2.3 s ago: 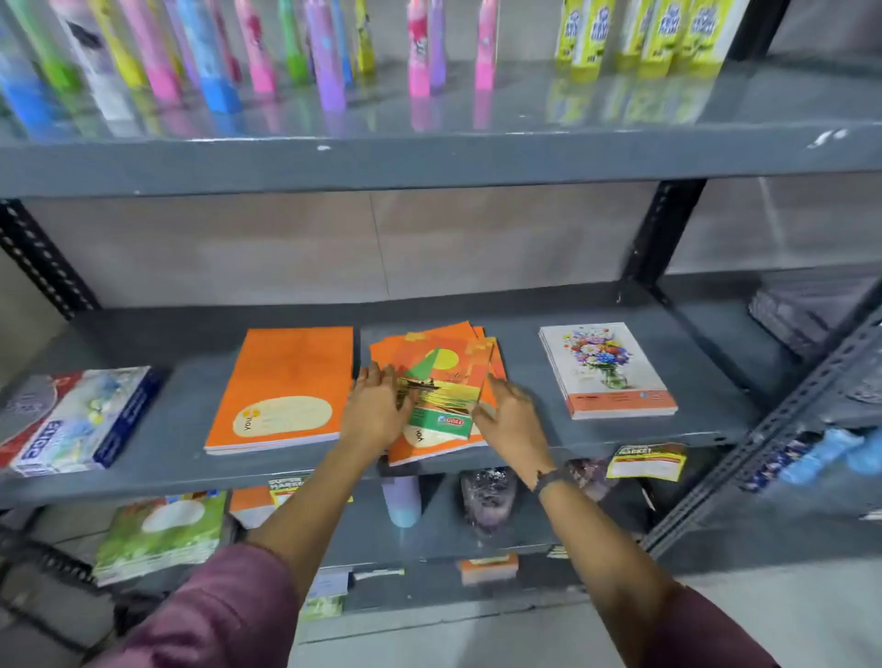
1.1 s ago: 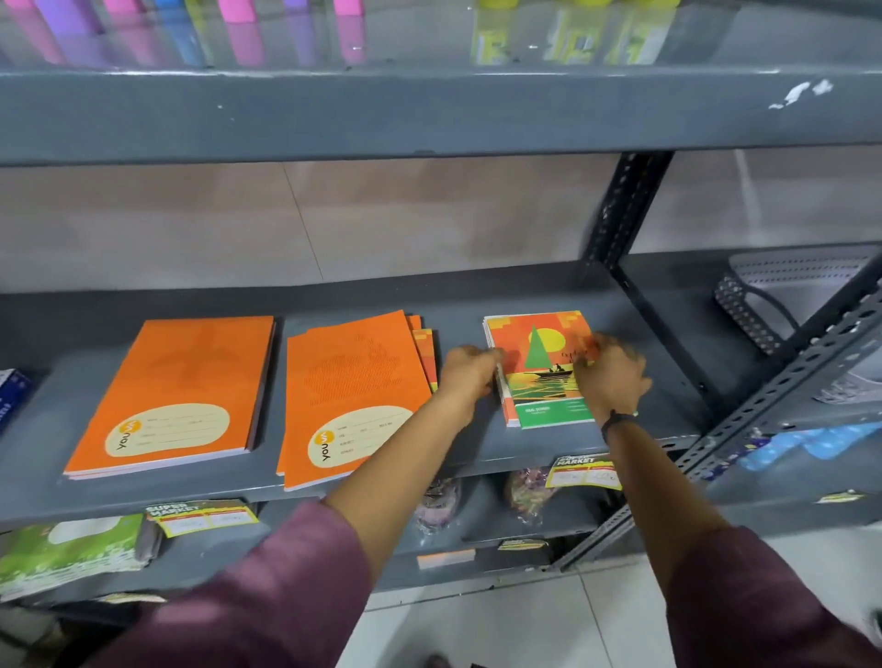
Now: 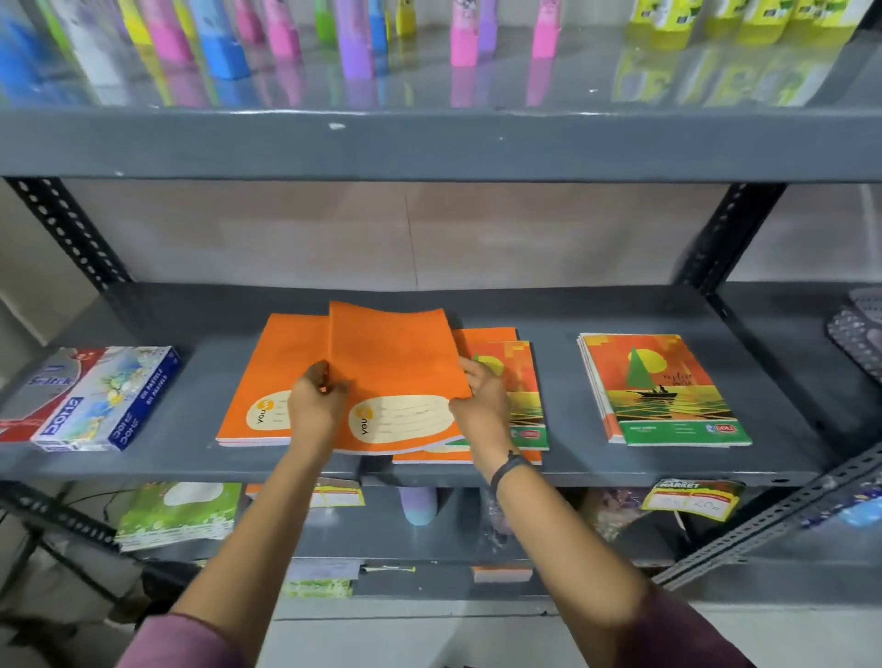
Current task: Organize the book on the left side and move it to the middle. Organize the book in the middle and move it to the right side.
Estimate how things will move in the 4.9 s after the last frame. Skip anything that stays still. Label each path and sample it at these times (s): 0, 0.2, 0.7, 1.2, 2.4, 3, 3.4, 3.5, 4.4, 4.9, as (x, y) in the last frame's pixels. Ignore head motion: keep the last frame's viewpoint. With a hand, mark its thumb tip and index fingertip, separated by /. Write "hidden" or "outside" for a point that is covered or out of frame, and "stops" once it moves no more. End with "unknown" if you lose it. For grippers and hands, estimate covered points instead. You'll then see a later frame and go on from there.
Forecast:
orange notebook: (395, 376) (324, 370) (311, 378) (311, 378) (311, 378) hidden hidden hidden hidden hidden
sailboat cover notebook: (515, 393) (515, 393) (484, 394) (519, 384) (657, 385) (657, 385) (657, 385) (657, 385) (657, 385) hidden
orange notebook: (485, 336) (485, 336) (485, 336) (485, 336) (461, 399) (329, 371) (316, 372) stops
sailboat cover notebook: hidden hidden hidden hidden hidden (480, 391) (475, 396) (473, 395) (595, 349) (651, 379)
left hand: (334, 377)/(343, 370) (268, 381)/(273, 378) (426, 388)/(427, 361) (468, 342)/(484, 347) (427, 369)/(423, 352) (258, 368)/(275, 347) (308, 353)/(312, 325) (361, 353)/(364, 322) (548, 333)/(558, 329) (572, 346)/(596, 353)
right hand: (452, 408)/(449, 360) (387, 407)/(379, 360) (494, 396)/(519, 371) (556, 367)/(569, 352) (519, 396)/(519, 380) (379, 379)/(378, 344) (446, 371)/(459, 350) (473, 380)/(494, 362) (642, 336)/(644, 331) (726, 342)/(709, 363)

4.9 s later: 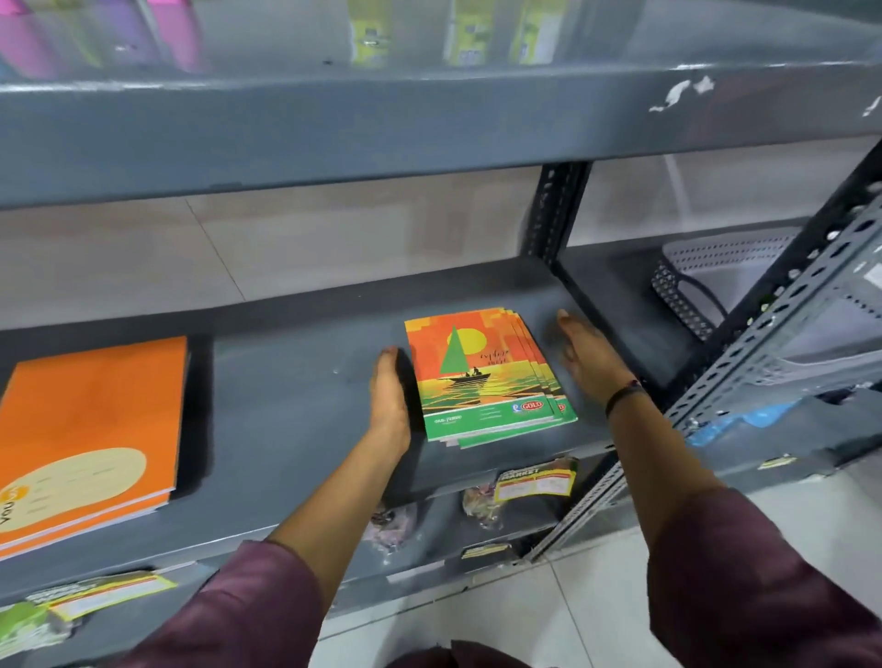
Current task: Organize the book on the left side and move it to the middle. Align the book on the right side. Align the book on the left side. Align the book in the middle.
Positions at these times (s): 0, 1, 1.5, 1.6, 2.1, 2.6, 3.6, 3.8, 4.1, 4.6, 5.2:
orange notebook: (85, 434) (85, 434) (85, 434) (85, 434) (85, 434) (85, 435) (69, 436) (67, 435) (54, 443) (111, 428) (174, 419)
sailboat cover notebook: (477, 372) (489, 368) (488, 364) (488, 363) (498, 362) stops
left hand: (394, 349)/(418, 355) (485, 455)/(444, 402) (473, 440)/(449, 408) (476, 441)/(451, 408) (299, 404)/(302, 386) outside outside outside outside (9, 490)/(28, 457) (130, 450)/(118, 403)
right hand: (547, 319)/(541, 340) (540, 449)/(530, 392) (540, 438)/(540, 401) (540, 439)/(538, 399) (368, 408)/(397, 350) (153, 371)/(163, 392) (110, 547)/(157, 462) (116, 536)/(163, 476) (100, 538)/(136, 478) (167, 461)/(175, 440) (308, 408)/(326, 378)

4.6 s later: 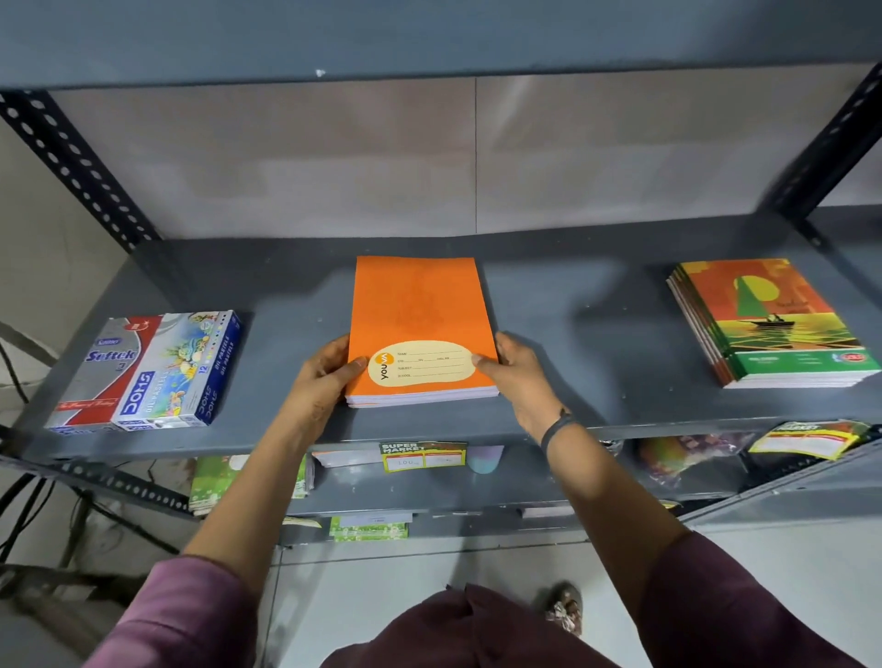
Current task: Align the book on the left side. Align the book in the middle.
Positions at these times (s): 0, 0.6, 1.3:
orange notebook: (420, 325) (472, 325) (472, 325)
sailboat cover notebook: (770, 317) (770, 317) (745, 317)
left hand: (364, 361)/(363, 339) (478, 341)/(462, 301) (716, 348)/(712, 342)
right hand: (473, 359)/(471, 344) (604, 331)/(608, 307) (811, 316)/(804, 324)

